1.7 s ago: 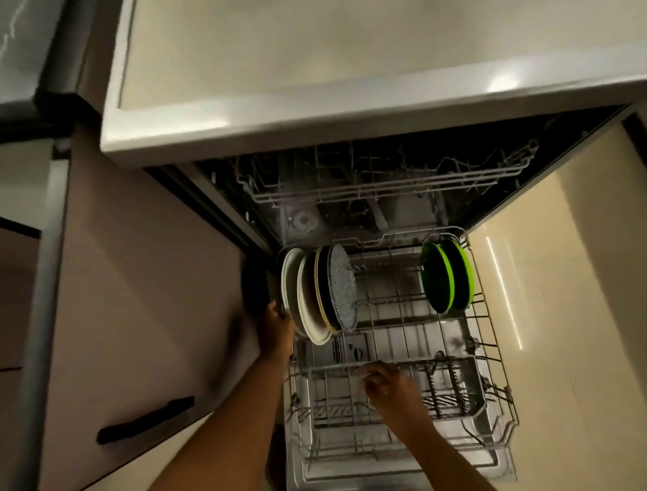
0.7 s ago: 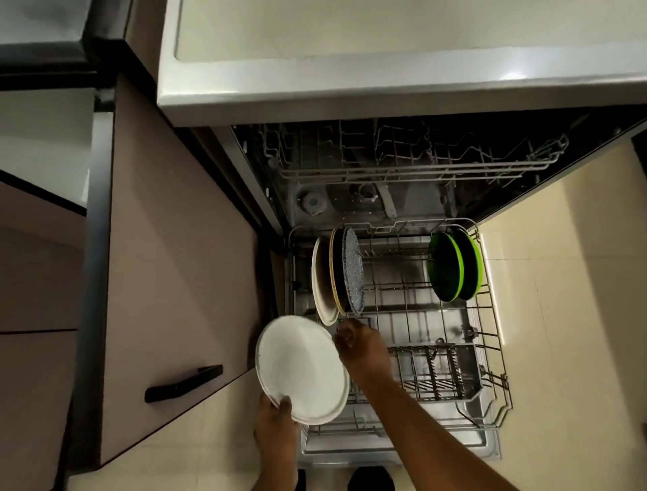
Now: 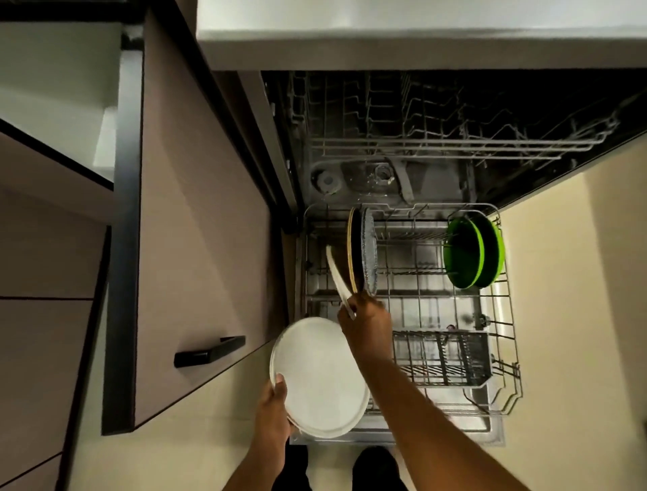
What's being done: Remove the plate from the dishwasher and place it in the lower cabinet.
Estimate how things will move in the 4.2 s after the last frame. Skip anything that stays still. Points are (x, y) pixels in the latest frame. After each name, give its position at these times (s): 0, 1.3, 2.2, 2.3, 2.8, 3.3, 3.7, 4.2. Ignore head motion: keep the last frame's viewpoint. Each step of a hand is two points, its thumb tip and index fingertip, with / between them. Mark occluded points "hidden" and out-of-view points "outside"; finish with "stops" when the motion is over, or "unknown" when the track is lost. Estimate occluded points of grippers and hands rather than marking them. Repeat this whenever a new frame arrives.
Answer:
white plate: (340, 282) (339, 353) (318, 360) (319, 359) (283, 317) hidden hidden hidden
tan speckled plate: (354, 251) (354, 251) (351, 247) (343, 256) (343, 354) (351, 349) (334, 347) (327, 343)
left hand: (283, 373)/(286, 370) (312, 352)/(320, 362) (287, 355)/(295, 361) (282, 352)/(294, 360) (272, 340)/(308, 348) (315, 343)/(331, 348) (308, 338)/(307, 339) (297, 338)/(302, 341)
right hand: (345, 307)/(348, 306) (325, 437)/(315, 417) (355, 273)/(350, 274) (356, 284)/(354, 276) (328, 429)/(325, 416) (332, 431)/(311, 391) (381, 301)/(381, 290) (379, 263)/(375, 262)

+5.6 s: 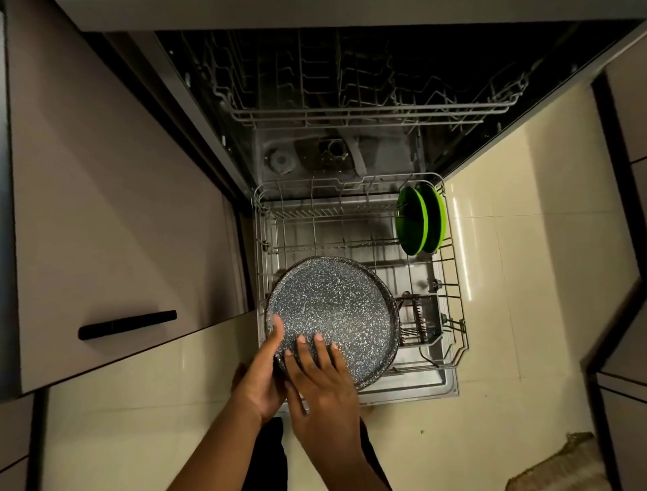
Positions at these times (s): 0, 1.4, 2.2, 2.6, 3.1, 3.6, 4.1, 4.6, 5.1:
gray speckled plate: (333, 323) (346, 302) (349, 286) (354, 281) (361, 327) (358, 324) (356, 331) (364, 336) (343, 381)
green plate: (411, 220) (411, 220) (429, 223) (440, 230) (365, 273) (357, 272) (355, 278) (319, 299) hidden
green plate: (433, 217) (433, 217) (433, 217) (433, 217) (433, 217) (433, 215) (483, 212) (382, 269) (352, 304)
left hand: (281, 318)/(314, 338) (309, 283)/(314, 289) (309, 268)/(319, 276) (319, 258)/(330, 268) (319, 263)/(337, 269) (315, 260)/(332, 261) (312, 264)/(328, 268) (322, 264)/(342, 269) (290, 296)/(315, 299)
right hand: (289, 382)/(288, 353) (419, 281)/(403, 291) (439, 225)/(440, 229) (487, 248)/(485, 235) (408, 267)/(417, 268) (434, 228)/(447, 225) (519, 235)/(510, 234) (429, 277)/(432, 262) (396, 308)/(422, 270)

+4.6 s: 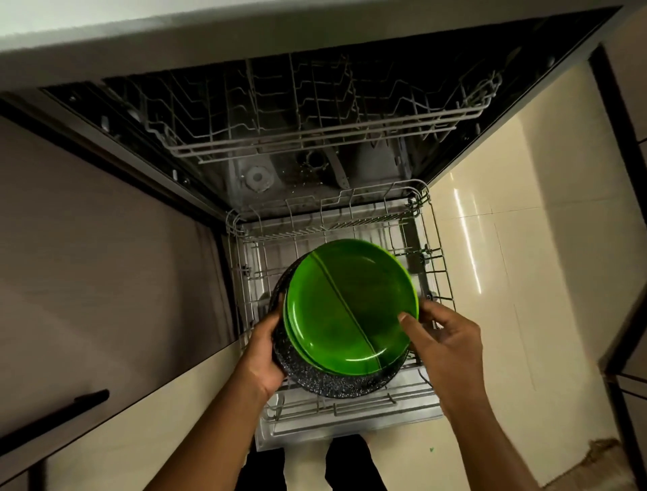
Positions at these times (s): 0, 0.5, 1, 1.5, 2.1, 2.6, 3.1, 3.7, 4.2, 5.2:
gray speckled plate: (337, 384) (302, 459) outside hidden hidden hidden hidden hidden outside outside
green plate: (352, 307) (311, 360) (258, 463) hidden hidden hidden hidden hidden outside outside
left hand: (289, 303)/(311, 307) (251, 347)/(276, 350) (167, 402)/(224, 397) outside unknown
right hand: (402, 316)/(404, 300) (364, 359)/(391, 313) (336, 452)/(368, 391) outside unknown

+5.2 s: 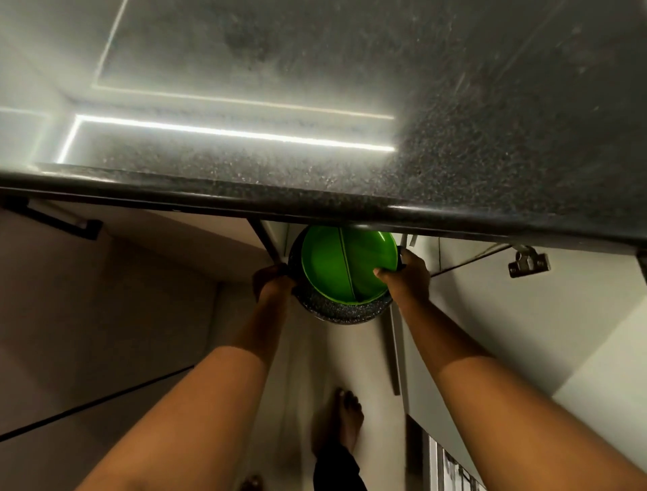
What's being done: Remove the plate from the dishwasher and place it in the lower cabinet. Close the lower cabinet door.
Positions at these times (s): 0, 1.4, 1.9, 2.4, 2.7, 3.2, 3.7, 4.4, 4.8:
gray speckled plate: (343, 312) (344, 290) (345, 240) (341, 225) stops
green plate: (349, 261) (350, 255) (350, 212) stops
brown cabinet door with black handle: (541, 339) (541, 339) (541, 339) (541, 339) (541, 339) (541, 339) (541, 339) (503, 389) (453, 373)
left hand: (294, 282)/(297, 277) (325, 355)/(325, 304) (330, 300)/(325, 255) (336, 287)/(333, 248) (322, 329)/(331, 292) outside unknown
right hand: (375, 269)/(389, 254) (367, 350)/(354, 303) (347, 316)/(349, 258) (344, 299)/(347, 246) (366, 338)/(359, 298) outside unknown

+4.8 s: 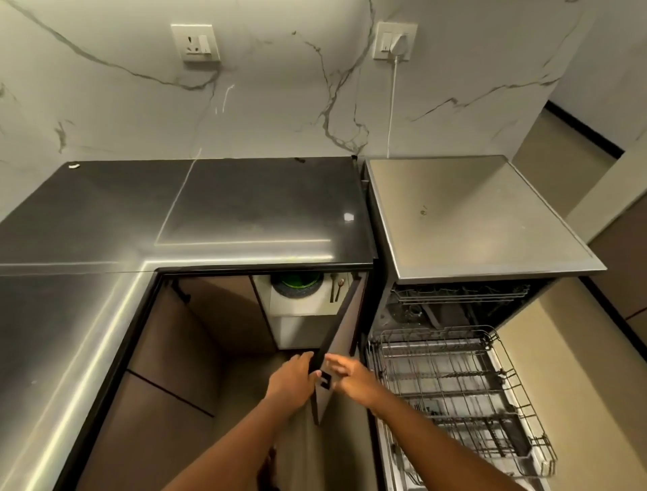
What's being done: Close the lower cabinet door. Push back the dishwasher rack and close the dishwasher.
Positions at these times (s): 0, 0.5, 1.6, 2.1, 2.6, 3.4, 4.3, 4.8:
brown cabinet door with black handle: (341, 339) (328, 326) (327, 321) (313, 318) stops
left hand: (321, 368)/(311, 348) (273, 347)/(276, 320) (258, 307)/(261, 277) (266, 313)/(271, 288) (307, 340)/(312, 325) outside/(464, 476) (503, 480)/(499, 486) (466, 456)/(475, 479)
right hand: (341, 388)/(328, 358) (311, 353)/(288, 314) (286, 306)/(279, 271) (291, 317)/(285, 285) (346, 364)/(348, 358) outside outside (514, 488)/(508, 486)

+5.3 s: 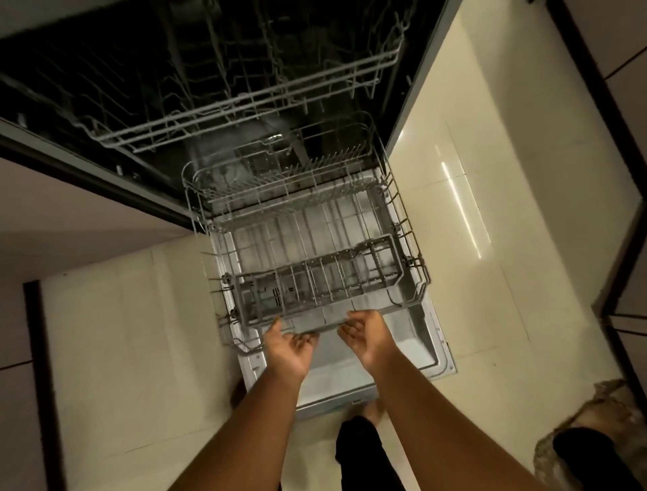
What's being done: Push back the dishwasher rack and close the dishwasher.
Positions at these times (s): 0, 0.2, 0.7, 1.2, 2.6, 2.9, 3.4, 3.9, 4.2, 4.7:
wire dishwasher rack: (303, 238) (298, 210) (284, 157) (277, 144) (276, 166) (276, 166) (276, 166) (276, 166) (276, 166) hidden
steel dishwasher door: (323, 294) (323, 294) (323, 294) (323, 294) (323, 294) (323, 294) (321, 299) (333, 329) (311, 312) (289, 200)
left hand: (284, 315)/(299, 322) (273, 284)/(285, 292) (244, 202)/(259, 208) (230, 185)/(247, 191) (295, 464)/(306, 463) (300, 456)/(317, 459) (288, 411)/(309, 411) (296, 468)/(298, 456) (226, 481)/(228, 467) (187, 366)/(84, 310)
right hand: (349, 319)/(346, 315) (336, 283)/(333, 277) (297, 213)/(297, 199) (301, 200)/(298, 173) (378, 453)/(361, 452) (433, 469)/(402, 470) (419, 386)/(394, 382) (419, 421)/(401, 418) (406, 435)/(413, 401) (318, 299)/(346, 228)

